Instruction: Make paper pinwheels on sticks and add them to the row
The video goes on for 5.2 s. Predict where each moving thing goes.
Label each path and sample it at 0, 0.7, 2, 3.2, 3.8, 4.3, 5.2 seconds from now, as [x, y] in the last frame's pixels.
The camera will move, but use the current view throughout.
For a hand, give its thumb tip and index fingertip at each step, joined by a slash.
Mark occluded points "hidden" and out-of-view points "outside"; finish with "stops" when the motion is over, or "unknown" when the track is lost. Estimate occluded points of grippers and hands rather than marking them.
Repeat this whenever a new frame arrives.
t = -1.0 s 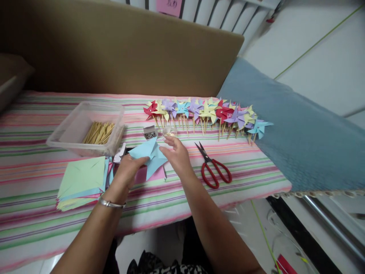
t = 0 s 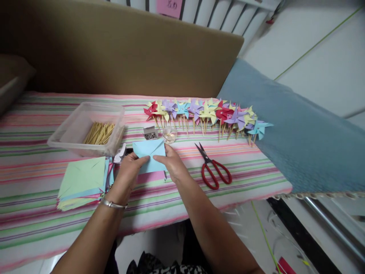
light blue pinwheel paper: [151, 155] [137, 153] [147, 157] [160, 170] [156, 155] [142, 152] [147, 154]
left hand: [151, 156]/[148, 154] [139, 153]/[137, 152] unknown
right hand: [153, 156]/[155, 145] [155, 160]/[146, 160] [151, 158]/[151, 160] [159, 171]/[162, 169] [156, 154]/[156, 152] [156, 156]/[155, 144] [151, 158]/[151, 158]

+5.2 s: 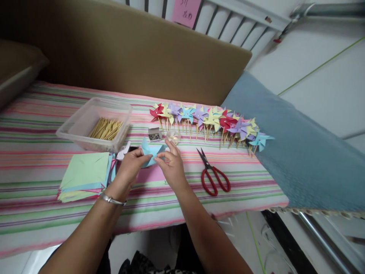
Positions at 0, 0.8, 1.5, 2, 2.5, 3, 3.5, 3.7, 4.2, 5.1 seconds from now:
light blue pinwheel paper: [152, 154] [153, 154] [161, 164] [159, 158] [149, 154] [145, 152] [146, 153] [146, 154] [151, 157] [154, 159]
left hand: [155, 154]/[153, 154] [156, 157]/[154, 156] [160, 166]/[157, 161] [163, 157]/[160, 156] [150, 153]/[146, 153] [147, 151]/[142, 152] [147, 152]/[143, 152] [149, 153]/[145, 153] [154, 156]/[151, 156] [158, 158]/[156, 154]
right hand: [155, 158]/[155, 158] [157, 158]/[158, 157] [163, 166]/[158, 153] [161, 158]/[163, 147] [161, 159]/[160, 144] [162, 163]/[152, 161] [157, 165]/[153, 162] [157, 164]/[153, 163] [156, 161]/[154, 161] [159, 158]/[158, 160]

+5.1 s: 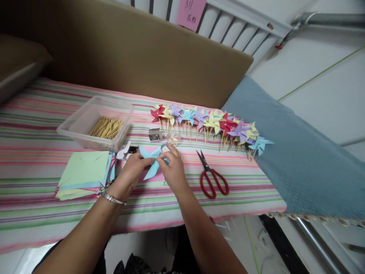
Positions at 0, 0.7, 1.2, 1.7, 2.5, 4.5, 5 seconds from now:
light blue pinwheel paper: [153, 160] [152, 156] [154, 159] [115, 131] [67, 124] [88, 122] [84, 124]
left hand: [158, 158]/[156, 154] [153, 157]/[150, 157] [159, 159]/[156, 158] [122, 132]/[115, 134] [74, 122]/[67, 129] [94, 123]/[87, 131] [91, 125]/[85, 127]
right hand: [159, 158]/[158, 160] [166, 151]/[167, 150] [158, 161]/[158, 161] [166, 152]/[164, 153] [135, 151]/[132, 152] [132, 153]/[132, 149] [138, 151]/[139, 154]

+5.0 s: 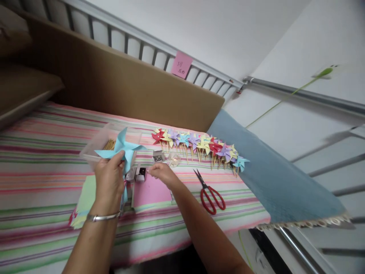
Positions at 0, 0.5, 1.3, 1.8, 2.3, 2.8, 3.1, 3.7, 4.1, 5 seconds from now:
light blue pinwheel paper: [121, 150] [137, 152] [141, 154] [144, 155] [147, 157] [155, 164] [166, 171] [168, 174] stops
small metal pin: [148, 171] [161, 187] hidden hidden hidden [174, 173] [173, 175] hidden hidden hidden
left hand: [127, 150]/[120, 152] [142, 153]/[135, 156] [145, 155]/[139, 157] [147, 156]/[141, 159] [151, 158]/[144, 162] [157, 165]/[151, 166] [169, 170]/[165, 170] [172, 173]/[169, 172] [172, 174]/[169, 173] [171, 175]/[167, 175]
right hand: [149, 172]/[149, 175] [163, 188]/[162, 191] [162, 184]/[160, 189] [163, 186]/[156, 185] [164, 188]/[158, 189] [176, 174]/[175, 175] [175, 174]/[174, 176] stops

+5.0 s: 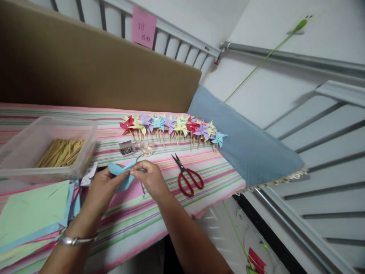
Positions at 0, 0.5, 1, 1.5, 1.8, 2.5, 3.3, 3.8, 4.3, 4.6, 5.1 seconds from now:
light blue pinwheel paper: [125, 173] [126, 173] [128, 174] [127, 175] [129, 173] [127, 171] outside outside outside [5, 161] [118, 181]
wooden stick: hidden hidden hidden hidden hidden hidden hidden hidden hidden [81, 138] [131, 163]

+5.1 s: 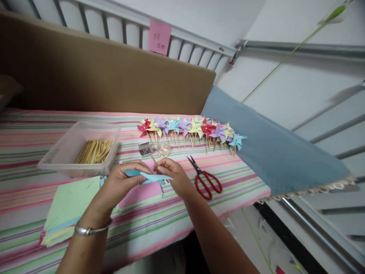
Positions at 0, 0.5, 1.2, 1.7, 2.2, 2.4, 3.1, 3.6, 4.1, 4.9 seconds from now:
light blue pinwheel paper: [147, 177] [160, 174] [156, 171] stops
wooden stick: [155, 162] [164, 163] [159, 164] [158, 165] hidden hidden hidden hidden hidden hidden
left hand: [151, 176]/[151, 176] [162, 173]/[163, 171] [156, 169]/[159, 168] [154, 169]/[157, 168] stops
right hand: [157, 168]/[156, 169] [166, 165]/[165, 168] [165, 168]/[159, 166] [163, 168]/[158, 166] [161, 168]/[157, 165] [161, 168]/[157, 165] [162, 167]/[157, 166] [161, 168]/[157, 167] [163, 171]/[157, 167] [163, 172]/[156, 166]

